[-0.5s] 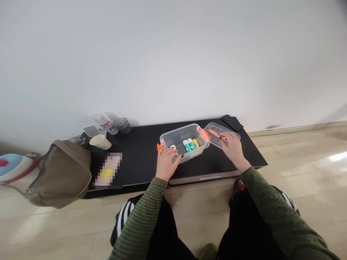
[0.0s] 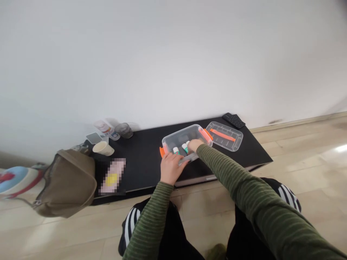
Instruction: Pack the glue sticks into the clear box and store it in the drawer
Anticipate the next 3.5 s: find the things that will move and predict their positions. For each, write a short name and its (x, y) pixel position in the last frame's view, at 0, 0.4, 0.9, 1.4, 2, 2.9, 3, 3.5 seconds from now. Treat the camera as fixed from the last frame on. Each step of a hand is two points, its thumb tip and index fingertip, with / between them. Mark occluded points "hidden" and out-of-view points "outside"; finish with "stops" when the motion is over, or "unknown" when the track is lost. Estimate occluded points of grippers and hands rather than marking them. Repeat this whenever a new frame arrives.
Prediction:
clear plastic box with orange latches: (186, 144) (185, 144) (184, 142) (193, 135) (182, 141) stops
pair of green and white glue sticks: (187, 147) (193, 138) (206, 120) (236, 132) (214, 153) (220, 152) (223, 148) (216, 143)
left hand: (188, 161)/(184, 160) (190, 159)/(185, 160) (189, 155)/(186, 155) (198, 144)/(195, 145) (181, 148)/(178, 154) (196, 151)/(197, 153) (204, 155)/(202, 156) (212, 158)/(209, 153)

